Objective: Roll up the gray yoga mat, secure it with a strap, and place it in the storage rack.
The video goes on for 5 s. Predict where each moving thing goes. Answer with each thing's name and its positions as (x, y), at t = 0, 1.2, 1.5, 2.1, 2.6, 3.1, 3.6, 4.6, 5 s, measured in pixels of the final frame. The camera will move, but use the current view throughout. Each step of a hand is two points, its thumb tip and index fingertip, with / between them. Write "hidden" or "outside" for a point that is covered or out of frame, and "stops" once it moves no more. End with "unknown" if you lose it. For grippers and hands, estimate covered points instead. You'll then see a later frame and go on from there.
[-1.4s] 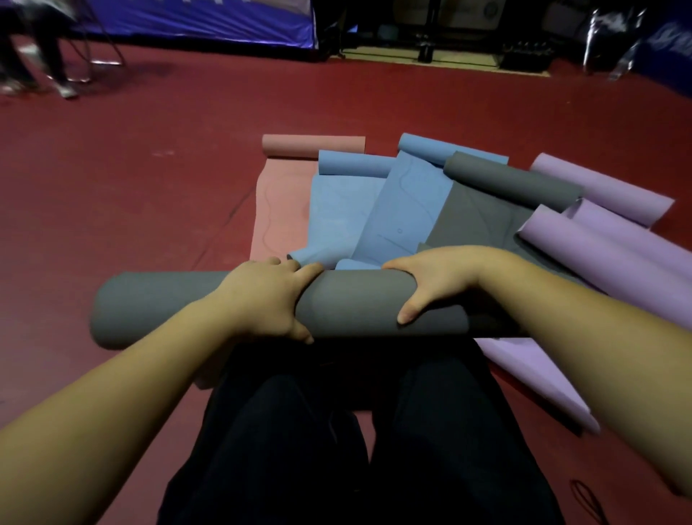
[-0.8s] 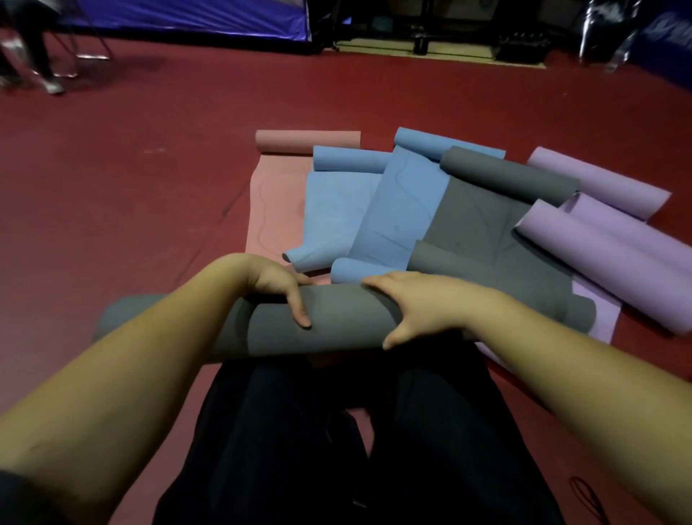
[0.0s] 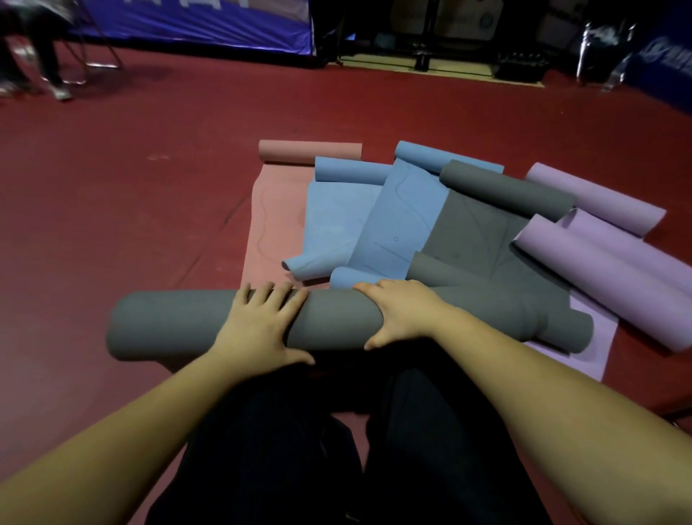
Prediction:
gray yoga mat: (328, 320) (311, 340) (325, 329) (324, 321) (326, 319) (319, 326) (321, 335) (323, 320) (327, 321)
left hand: (311, 362)/(296, 296) (313, 373)/(314, 309) (309, 341)/(319, 314) (321, 315)/(305, 290) (299, 363)/(300, 291) (313, 370)/(315, 281) (308, 369)/(318, 307) (316, 314)/(311, 291) (293, 377)/(290, 301)
right hand: (365, 347)/(355, 285) (379, 344)/(362, 298) (369, 376)/(351, 291) (359, 353)/(347, 288) (356, 348)/(345, 286) (383, 349)/(358, 294) (366, 340)/(351, 293) (364, 354)/(354, 283) (362, 347)/(350, 287)

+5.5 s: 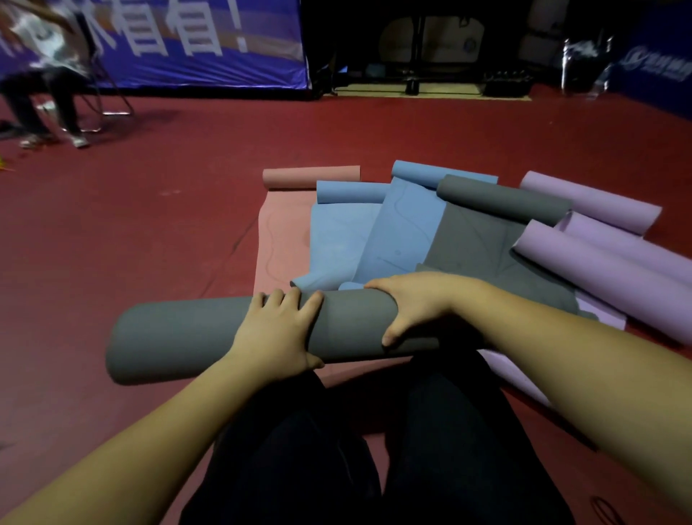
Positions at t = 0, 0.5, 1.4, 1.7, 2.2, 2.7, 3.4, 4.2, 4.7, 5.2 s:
gray yoga mat: (335, 326) (332, 330) (336, 324) (341, 321) (334, 344) (338, 336) (339, 324) (342, 351) (349, 342) (344, 330)
left hand: (320, 364)/(313, 295) (318, 368)/(315, 306) (301, 386)/(300, 312) (305, 367)/(306, 301) (317, 396)/(313, 316) (333, 336)/(315, 302) (326, 289)/(311, 304) (322, 399)/(319, 315) (324, 380)/(320, 304) (319, 296)/(298, 292)
right hand: (383, 342)/(362, 293) (370, 337)/(361, 299) (366, 341)/(353, 296) (375, 336)/(359, 296) (363, 316)/(363, 313) (349, 290)/(354, 264) (368, 352)/(349, 286) (374, 345)/(356, 314) (341, 273)/(349, 259) (340, 287)/(354, 291)

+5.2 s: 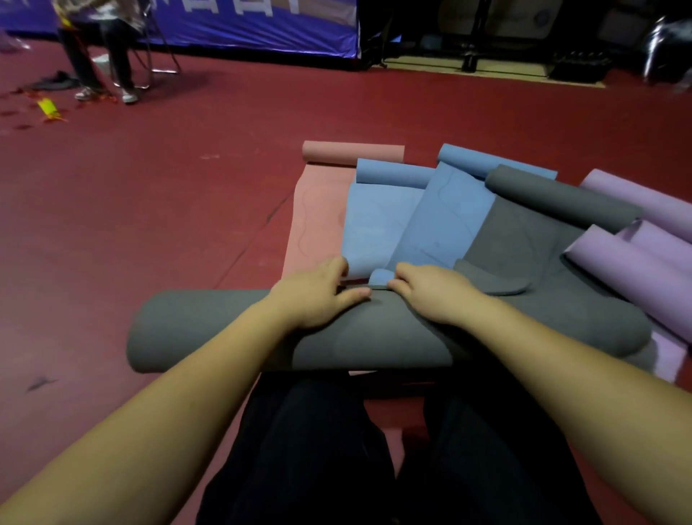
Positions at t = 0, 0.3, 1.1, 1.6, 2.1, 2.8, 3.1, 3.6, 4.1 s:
gray yoga mat: (387, 328) (377, 319) (388, 242) (539, 227) (570, 354) (556, 376) (560, 373) (542, 392) (551, 385)
left hand: (365, 289)/(341, 281) (353, 253)/(331, 270) (358, 254)/(380, 244) (486, 229)/(521, 249) (555, 241)/(586, 261) (560, 266)/(578, 279) (562, 268)/(576, 268) (548, 301)/(562, 306) (585, 332)/(565, 311)
right hand: (387, 281)/(402, 287) (377, 280)/(397, 288) (441, 217)/(438, 234) (597, 266)/(553, 281) (685, 285)/(614, 283) (631, 303)/(590, 302) (642, 309)/(603, 305) (604, 331)/(578, 324) (607, 330)/(579, 329)

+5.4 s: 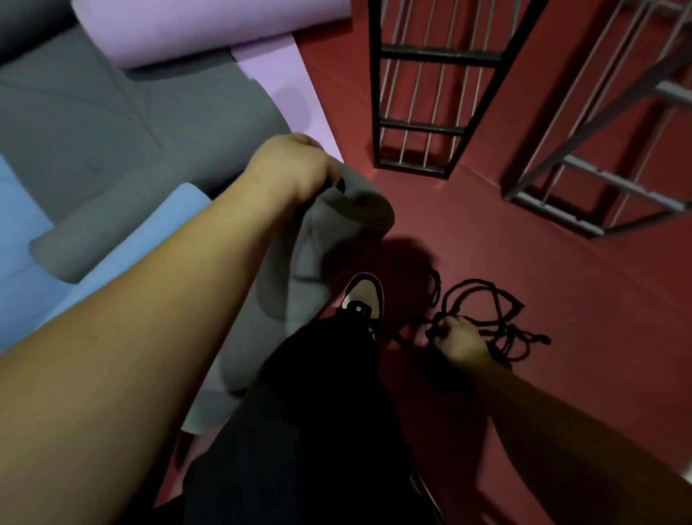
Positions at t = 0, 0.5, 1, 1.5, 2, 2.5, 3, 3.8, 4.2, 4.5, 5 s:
gray yoga mat: (292, 281) (275, 279) (144, 392) outside outside outside outside outside outside outside outside
black strap: (427, 328) (414, 327) (361, 246) outside outside outside outside outside outside outside (18, 470)
left hand: (339, 167)/(330, 148) (318, 177)/(318, 161) (140, 273)/(150, 214) outside outside outside unknown
right hand: (432, 334)/(439, 328) (414, 339)/(413, 332) (369, 259)/(356, 255) outside outside outside outside outside outside outside outside

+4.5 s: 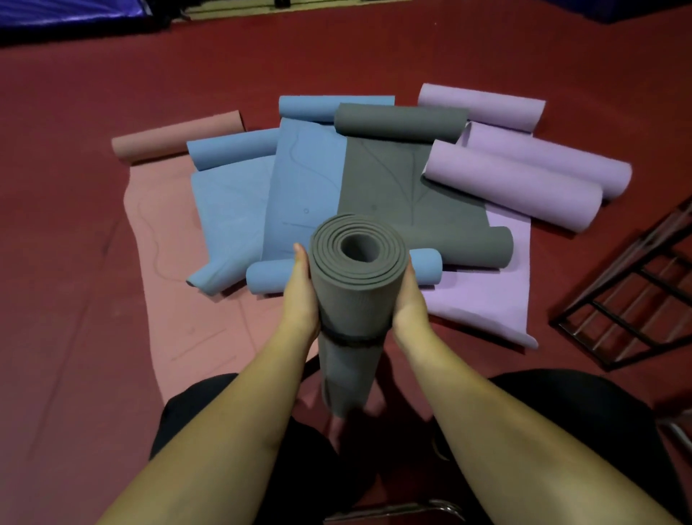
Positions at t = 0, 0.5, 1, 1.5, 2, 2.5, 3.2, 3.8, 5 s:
gray yoga mat: (355, 319) (369, 271) (369, 257) (374, 252) (457, 236) (528, 313) (561, 351) (624, 325) (671, 282)
black strap: (354, 339) (358, 328) (355, 347) (356, 343) (427, 256) (477, 333) (506, 365) (555, 339) (605, 293)
left hand: (300, 243)/(334, 251) (327, 249)/(347, 254) (330, 287)/(341, 289) (329, 284)/(355, 295) (440, 258)/(409, 243) (493, 343)/(471, 319) (525, 369)/(506, 340) (536, 371)/(514, 354) (575, 320)/(561, 318)
right hand: (394, 251)/(383, 270) (402, 253)/(383, 260) (395, 301)/(386, 300) (401, 300)/(379, 309) (484, 242)/(436, 264) (501, 340)/(479, 358) (532, 377)/(516, 383) (586, 345)/(569, 358) (583, 343)/(589, 347)

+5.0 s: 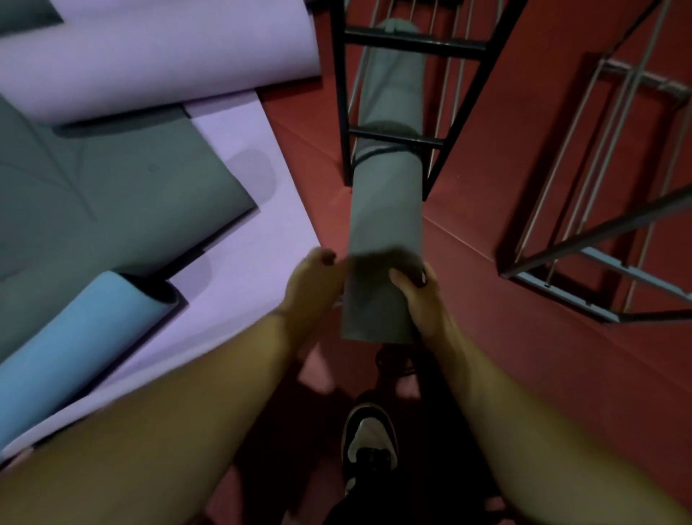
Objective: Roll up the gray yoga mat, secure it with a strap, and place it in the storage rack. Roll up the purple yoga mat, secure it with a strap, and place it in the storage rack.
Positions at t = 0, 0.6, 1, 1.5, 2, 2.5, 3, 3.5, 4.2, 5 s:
gray yoga mat: (387, 184) (413, 150) (433, 94) (433, 60) hidden hidden hidden hidden hidden hidden
black strap: (387, 150) (400, 147) (416, 113) (419, 83) (415, 86) (415, 86) (415, 86) (415, 86) hidden hidden
purple yoga mat: (157, 52) (157, 52) (157, 52) (157, 52) (157, 52) (157, 52) (157, 52) (157, 52) (129, 6) (113, 77)
left hand: (354, 255)/(341, 257) (364, 101)/(355, 104) (359, 149)/(353, 150) (359, 151)/(353, 152) (267, 222)/(267, 219) outside outside outside (26, 217)/(41, 224) (114, 160)/(97, 150)
right hand: (387, 271)/(400, 261) (405, 274)/(422, 259) (412, 235)/(441, 234) (409, 236)/(415, 237) (330, 277)/(319, 274) outside outside (53, 216)/(76, 216) (99, 44)/outside (110, 171)/(124, 168)

